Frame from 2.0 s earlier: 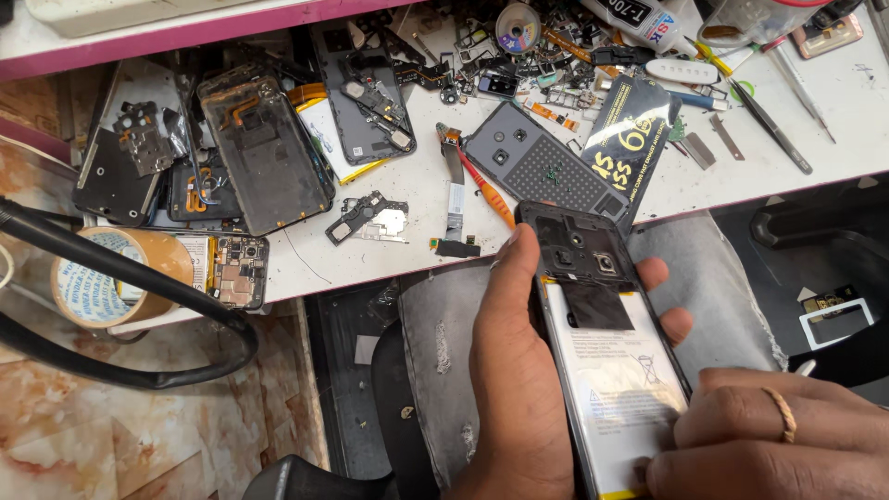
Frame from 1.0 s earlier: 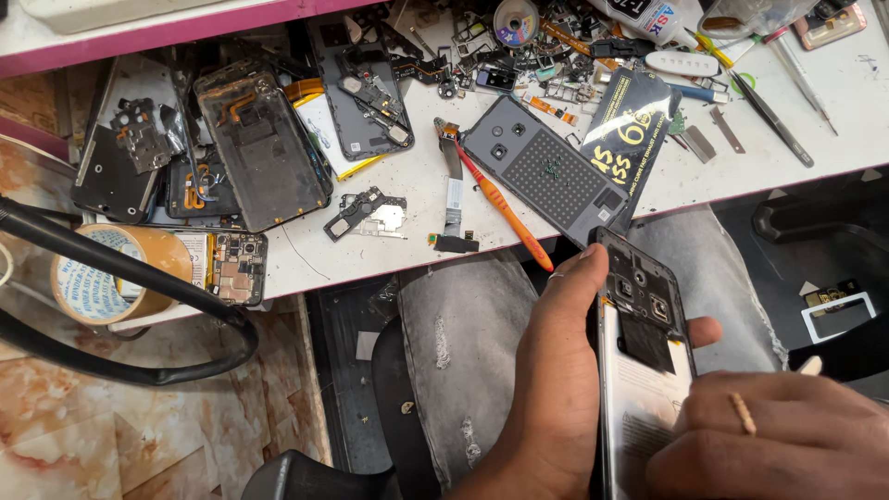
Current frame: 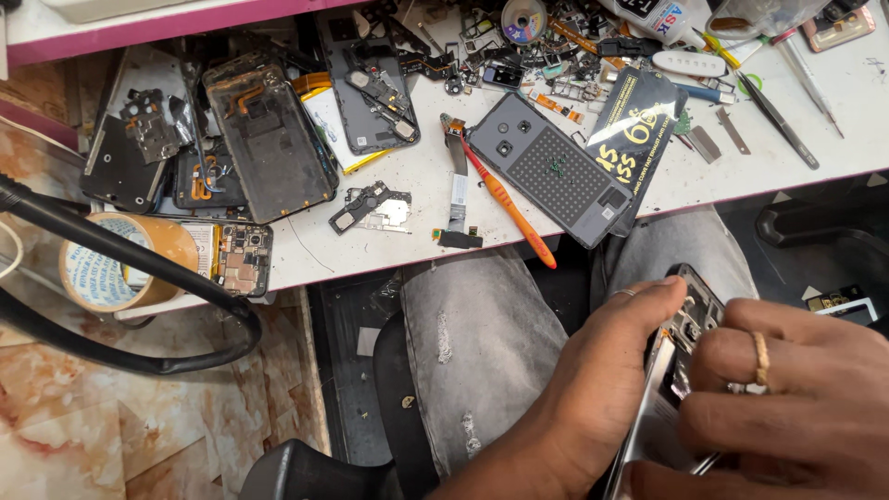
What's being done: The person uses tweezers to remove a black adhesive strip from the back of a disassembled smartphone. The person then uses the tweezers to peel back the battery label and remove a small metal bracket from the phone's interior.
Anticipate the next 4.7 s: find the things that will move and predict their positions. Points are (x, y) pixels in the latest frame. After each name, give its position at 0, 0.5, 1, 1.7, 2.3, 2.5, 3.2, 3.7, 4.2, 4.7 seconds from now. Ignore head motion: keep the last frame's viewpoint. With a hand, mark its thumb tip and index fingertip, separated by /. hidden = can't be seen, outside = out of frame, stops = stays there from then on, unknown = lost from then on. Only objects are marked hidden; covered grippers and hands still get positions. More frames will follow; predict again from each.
opened smartphone with exposed battery: (667, 389) (667, 375) (674, 418) (684, 348) (665, 345) (660, 350) (670, 356) stops
silver metal tweezers: (708, 462) (705, 411) (702, 366) (716, 258) (699, 245) (699, 263) stops
left hand: (663, 282)/(698, 296) (671, 294)/(699, 323) (657, 282)/(740, 326) (484, 248)/(677, 204) (509, 253)/(637, 219) (521, 264)/(634, 231) (525, 263)/(656, 228) (518, 266)/(644, 229) stops
right hand: (677, 492)/(636, 483) outside/(618, 482) (683, 400)/(642, 337) (671, 281)/(662, 286) (718, 257)/(701, 241) (692, 277)/(684, 248) (736, 262)/(716, 249) (731, 272)/(707, 255) (718, 286)/(703, 266) (728, 267)/(709, 262)

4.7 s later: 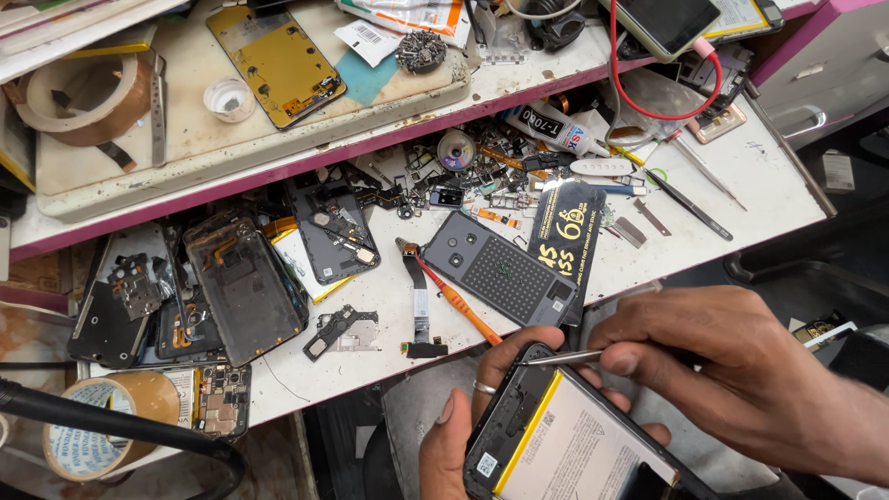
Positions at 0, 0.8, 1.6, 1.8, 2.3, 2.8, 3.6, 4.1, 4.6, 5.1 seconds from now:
silver metal tweezers: (594, 356) (592, 358) (593, 361) (598, 365) (594, 365) (600, 365) (595, 369) (603, 372) (597, 371) (592, 371)
left hand: (446, 378)/(542, 329) (452, 386)/(545, 339) (445, 389)/(546, 344) (444, 391)/(549, 343) (446, 389)/(552, 342) (442, 386)/(551, 341) (443, 382)/(554, 339) (441, 386)/(564, 344) (435, 385)/(541, 340) (429, 378)/(538, 336)
right hand: (615, 360)/(606, 353) (614, 366)/(606, 356) (622, 367)/(598, 353) (620, 380)/(606, 362) (620, 373)/(600, 355) (623, 380)/(604, 357) (622, 380)/(600, 357) (627, 378)/(609, 363) (616, 389)/(606, 356) (616, 384)/(601, 359)

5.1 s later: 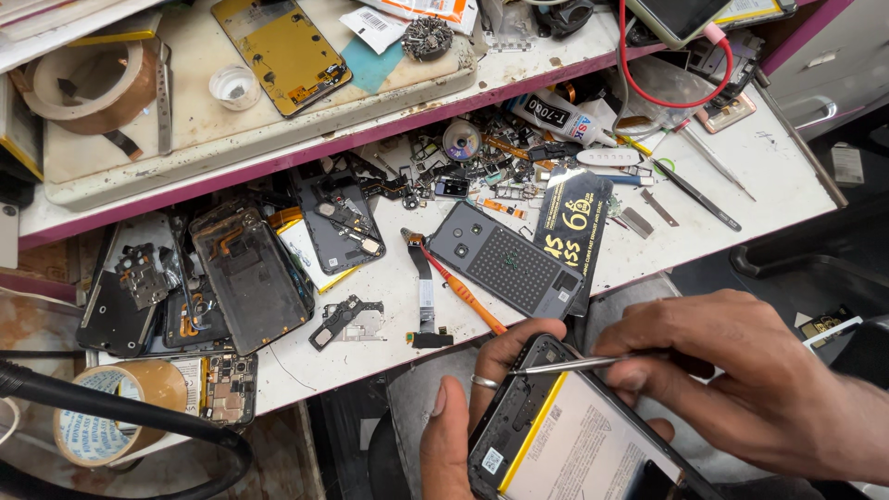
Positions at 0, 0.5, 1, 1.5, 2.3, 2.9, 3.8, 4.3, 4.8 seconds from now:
opened smartphone with exposed battery: (578, 442) (579, 444) (580, 445) (580, 442) (572, 438) (571, 438) (557, 447) (561, 459) (558, 449)
silver metal tweezers: (597, 362) (596, 363) (594, 365) (598, 364) (597, 364) (601, 355) (537, 399) (539, 420) (547, 414)
left hand: (433, 369)/(542, 328) (438, 375)/(545, 331) (441, 382)/(541, 333) (439, 373)/(543, 326) (433, 369)/(540, 323) (439, 369)/(546, 325) (448, 388)/(539, 336) (451, 394)/(548, 345) (437, 403)/(536, 338)
right hand: (621, 376)/(606, 351) (622, 373)/(604, 354) (624, 372)/(611, 359) (625, 374)/(613, 357) (623, 378)/(610, 350) (623, 375)/(592, 329) (610, 441)/(564, 393) (603, 469)/(564, 410) (606, 438)/(579, 388)

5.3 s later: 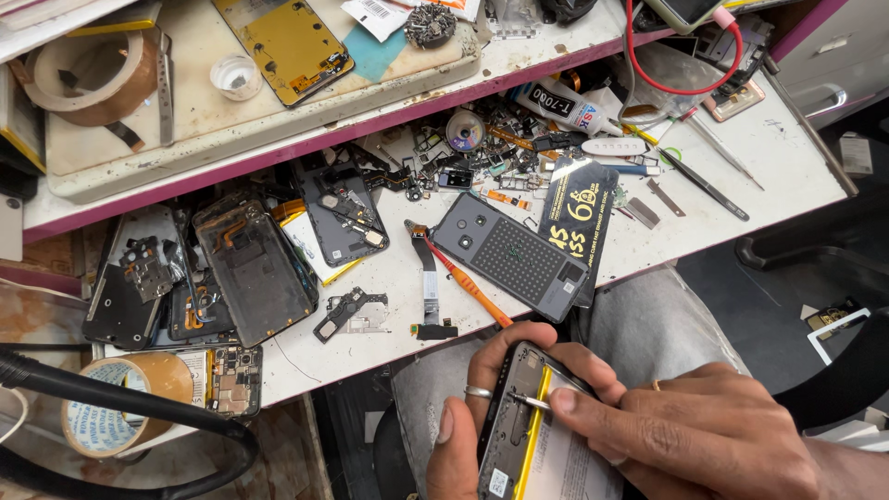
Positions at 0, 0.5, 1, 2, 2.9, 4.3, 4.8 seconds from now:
opened smartphone with exposed battery: (558, 447) (558, 457) (559, 455) (565, 461) (569, 463) (569, 458) (552, 451)
silver metal tweezers: (545, 406) (567, 447) (554, 428) (570, 454) (574, 443) (558, 433) (548, 414)
left hand: (435, 392)/(542, 334) (436, 413)/(563, 348) (431, 407)/(561, 349) (435, 422)/(579, 359) (436, 428)/(576, 363) (462, 409)/(578, 351) (447, 399)/(535, 343)
right hand: (611, 437)/(571, 388) (639, 484)/(598, 419) (644, 486)/(589, 417) (648, 488)/(596, 427) (654, 488)/(604, 423) (629, 483)/(588, 418) (625, 438)/(585, 391)

